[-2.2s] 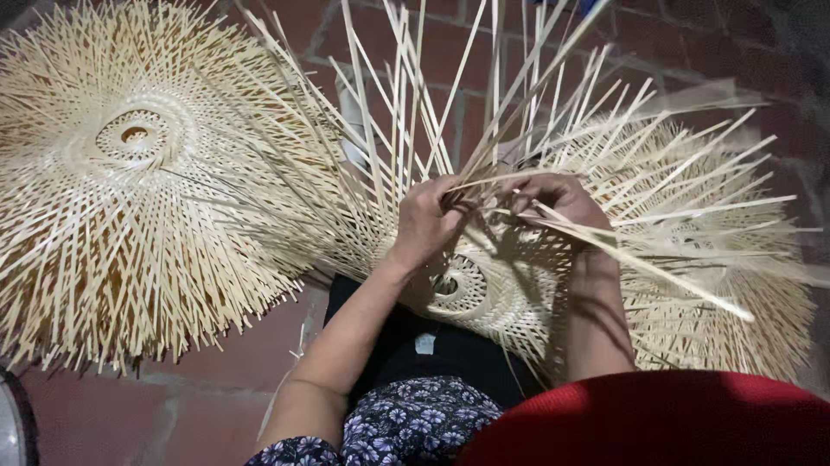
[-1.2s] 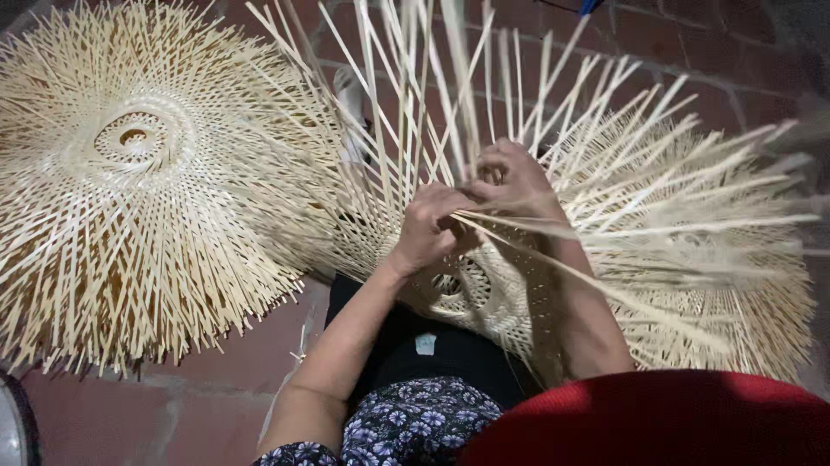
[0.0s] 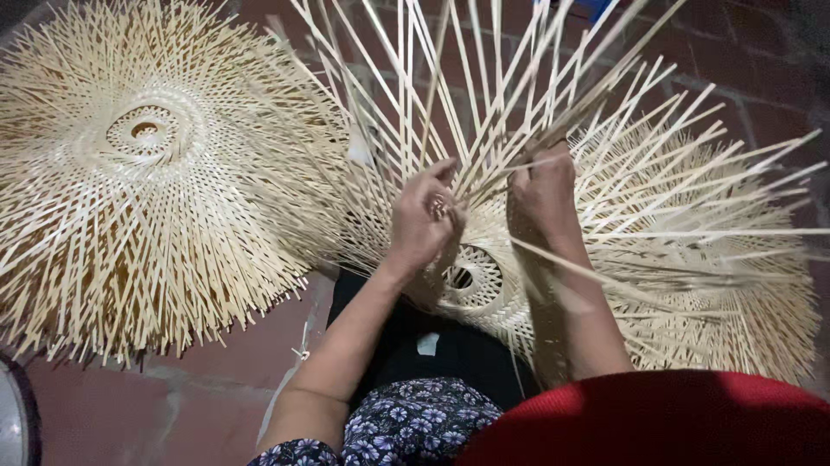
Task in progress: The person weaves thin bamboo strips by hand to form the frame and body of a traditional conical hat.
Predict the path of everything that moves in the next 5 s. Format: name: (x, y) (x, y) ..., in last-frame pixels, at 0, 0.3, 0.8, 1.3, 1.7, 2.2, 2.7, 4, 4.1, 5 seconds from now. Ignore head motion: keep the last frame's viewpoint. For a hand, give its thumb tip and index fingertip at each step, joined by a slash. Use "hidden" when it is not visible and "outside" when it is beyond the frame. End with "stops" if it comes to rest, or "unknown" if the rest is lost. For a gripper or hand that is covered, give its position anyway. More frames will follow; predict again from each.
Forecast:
partly woven bamboo hat with long loose strips: (488, 251) (487, 256) (488, 259) (493, 257) (489, 256) (487, 259) (490, 258) (487, 252) (489, 253) (592, 100)
left hand: (470, 199)/(454, 191) (489, 206)/(466, 182) (481, 223)/(478, 209) (480, 217)/(480, 204) (474, 205)/(473, 205) (471, 197)/(465, 196) (478, 214)/(477, 209) (469, 208)/(463, 200) (476, 213)/(475, 191) (549, 62)/(517, 74)
right hand: (527, 160)/(518, 155) (508, 164)/(508, 158) (486, 186)/(488, 173) (518, 165)/(526, 148) (502, 186)/(498, 176) (527, 202)/(512, 194) (491, 157)/(498, 120) (490, 174)/(485, 155) (484, 169)/(485, 143) (716, 48)/(723, 31)

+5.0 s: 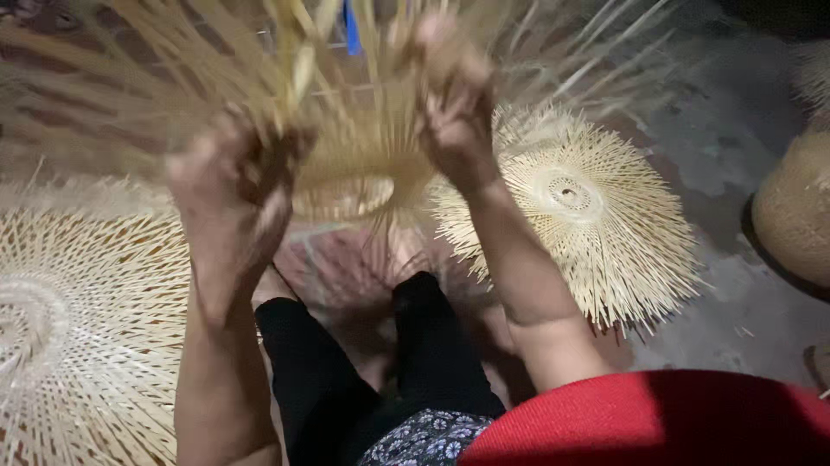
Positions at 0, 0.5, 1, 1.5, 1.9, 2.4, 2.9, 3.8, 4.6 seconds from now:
partly woven bamboo hat with long loose strips: (363, 145) (383, 279) (399, 293) (385, 309) (352, 329) (339, 317) (341, 309) (354, 309) (341, 312)
left hand: (299, 138)/(283, 155) (355, 254)/(338, 236) (384, 263)/(368, 237) (378, 268)/(370, 264) (336, 280)/(318, 268) (317, 280)/(308, 271) (327, 270)/(329, 259) (334, 275)/(331, 261) (339, 267)/(331, 258)
right hand: (434, 72)/(431, 60) (399, 204)/(393, 190) (415, 215)/(412, 209) (371, 258)/(367, 252) (399, 271)/(373, 255) (326, 219)/(330, 188) (339, 234)/(337, 227) (330, 218)/(331, 177) (322, 237)/(319, 227)

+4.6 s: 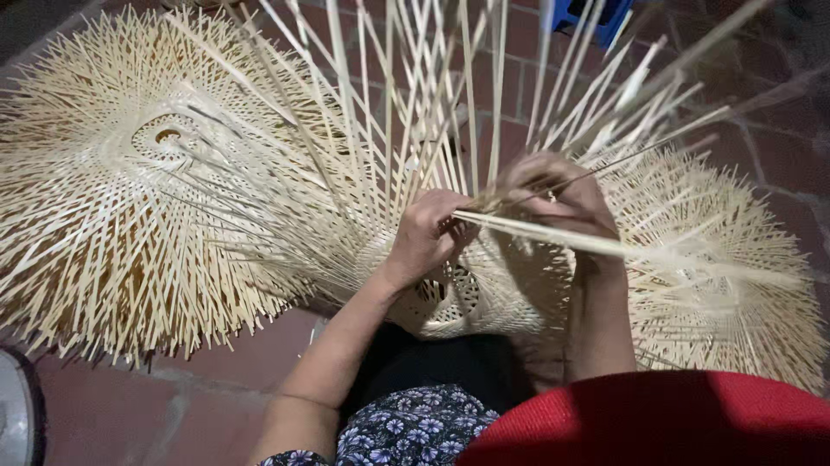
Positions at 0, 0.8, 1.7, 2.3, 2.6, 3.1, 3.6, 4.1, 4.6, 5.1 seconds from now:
partly woven bamboo hat with long loose strips: (475, 265) (475, 262) (550, 312) (488, 265) stops
left hand: (490, 224)/(487, 212) (473, 207)/(468, 211) (557, 261)/(540, 226) (493, 220)/(484, 200) (490, 219)/(482, 204) (473, 215)/(470, 200) (471, 208)/(471, 198) (483, 222)/(481, 211) (486, 224)/(485, 213) (478, 215)/(478, 210)
right hand: (502, 189)/(502, 178) (526, 183)/(512, 174) (628, 247)/(647, 237) (531, 187)/(535, 173) (485, 192)/(489, 178) (492, 192)/(489, 190) (548, 214)/(525, 203) (499, 164)/(515, 137) (504, 173)/(511, 165) (481, 207)/(479, 194)

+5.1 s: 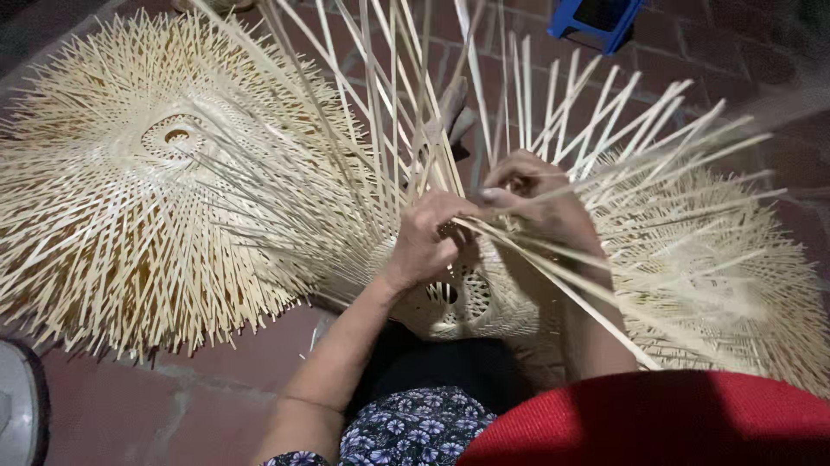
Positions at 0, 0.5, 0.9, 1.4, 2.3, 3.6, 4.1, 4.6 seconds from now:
left hand: (481, 218)/(481, 213) (476, 221)/(479, 214) (487, 223)/(486, 215) (464, 204)/(463, 200) (475, 212)/(452, 187) (470, 209)/(463, 207) (474, 219)/(466, 209) (472, 204)/(467, 204)
right hand: (483, 208)/(482, 197) (496, 168)/(509, 144) (479, 195)/(480, 177) (520, 194)/(506, 183) (506, 156)/(505, 152) (517, 188)/(507, 181) (489, 174)/(487, 161) (501, 193)/(495, 186)

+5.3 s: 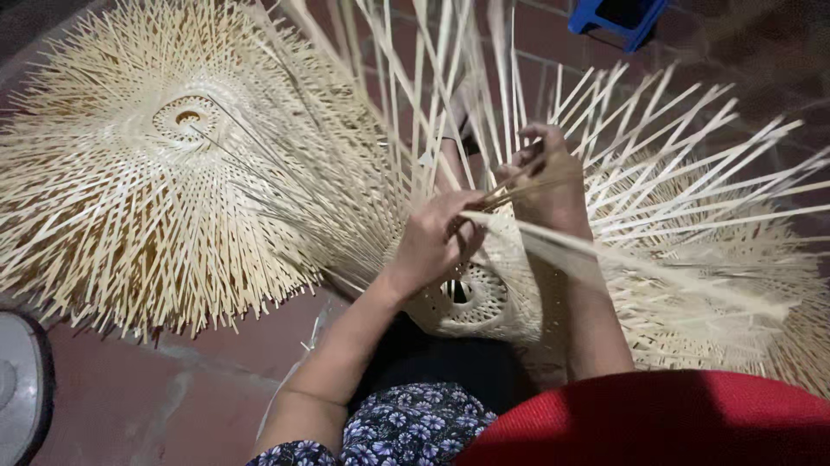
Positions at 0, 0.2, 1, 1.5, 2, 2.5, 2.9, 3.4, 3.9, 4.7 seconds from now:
left hand: (484, 214)/(481, 194) (457, 191)/(429, 163) (489, 206)/(476, 189) (489, 221)/(485, 211) (476, 211)/(471, 201) (467, 199)/(457, 187) (465, 198)/(456, 189) (483, 228)/(480, 215) (473, 202)/(469, 193) (442, 191)/(422, 174)
right hand: (503, 172)/(515, 142) (520, 166)/(513, 157) (519, 166)/(525, 161) (486, 191)/(490, 179) (506, 152)/(510, 136) (493, 165)/(496, 154) (499, 163)/(497, 155) (465, 190)/(476, 180) (508, 202)/(501, 193) (513, 157)/(503, 149)

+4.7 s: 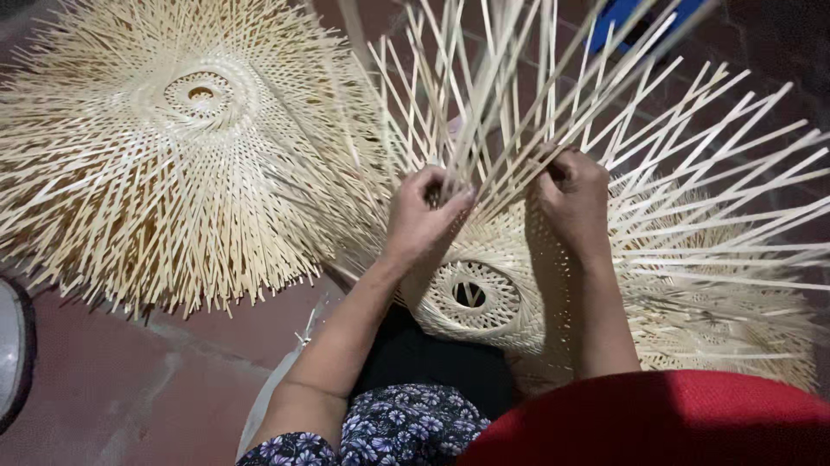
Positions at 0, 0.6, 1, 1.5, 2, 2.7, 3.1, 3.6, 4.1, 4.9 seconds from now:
left hand: (467, 192)/(447, 173) (501, 219)/(481, 198) (492, 215)/(491, 210) (496, 220)/(489, 210) (489, 214)/(485, 210) (512, 236)/(508, 222) (488, 200)/(484, 202) (473, 197)/(454, 166) (498, 217)/(479, 201) (496, 210)/(490, 207)
right hand: (539, 164)/(531, 155) (543, 177)/(545, 149) (524, 194)/(505, 188) (521, 161)/(533, 126) (524, 159)/(525, 161) (480, 194)/(491, 170) (533, 209)/(520, 196) (532, 155)/(540, 136) (536, 150)/(541, 152) (538, 211)/(530, 205)

